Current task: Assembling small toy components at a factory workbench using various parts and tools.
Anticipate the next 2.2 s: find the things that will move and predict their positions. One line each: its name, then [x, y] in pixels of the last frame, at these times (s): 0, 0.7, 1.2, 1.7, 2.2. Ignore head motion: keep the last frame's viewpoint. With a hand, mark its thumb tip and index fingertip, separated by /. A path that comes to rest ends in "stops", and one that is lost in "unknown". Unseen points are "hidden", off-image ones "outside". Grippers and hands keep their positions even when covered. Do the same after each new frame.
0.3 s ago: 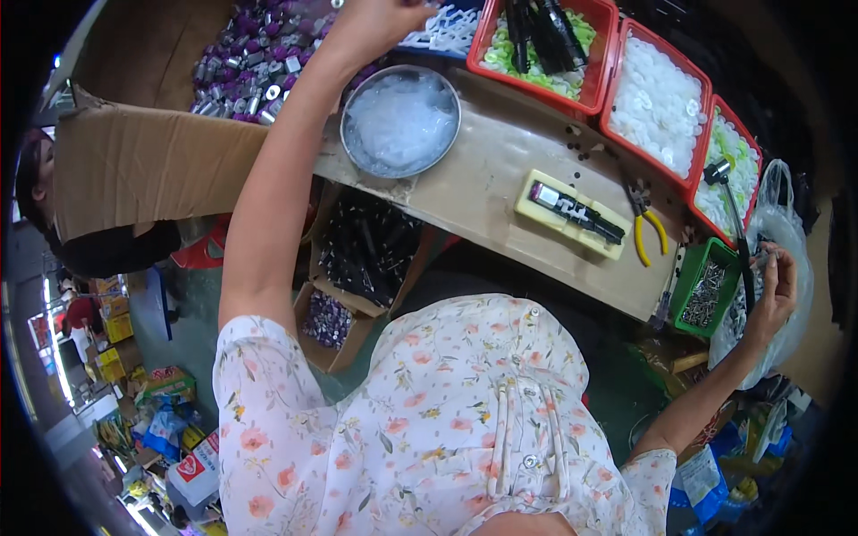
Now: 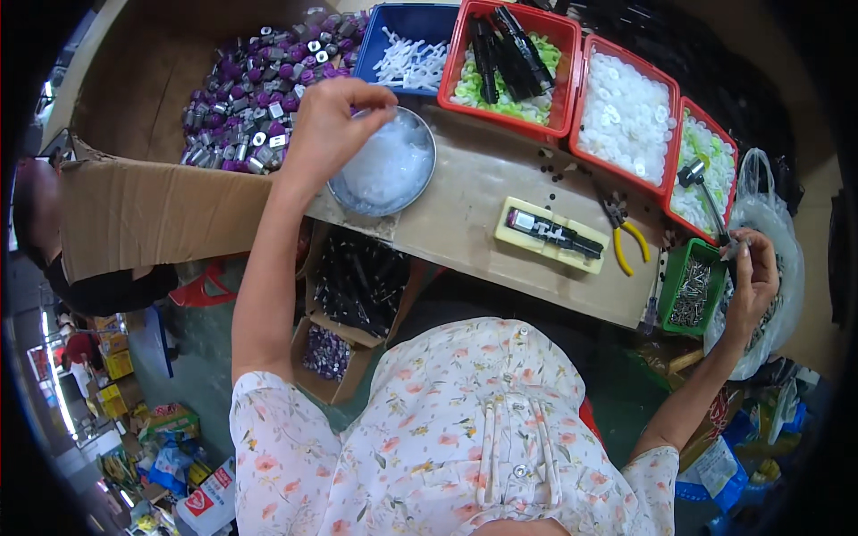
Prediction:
small white plastic rod: [398, 110] [467, 159] [545, 204] [552, 213] [559, 228]
small gray metal sleeve: [731, 249] [628, 225] [580, 223] [568, 230] [587, 239]
left hand: [384, 113]/[387, 100] [449, 158]/[448, 144] [535, 209]/[533, 194] [548, 228]/[551, 199] [549, 233]/[561, 218]
right hand: [744, 244]/[739, 235] [627, 239]/[629, 218] [582, 243]/[594, 223] [584, 246]/[591, 231] [591, 253]/[605, 231]

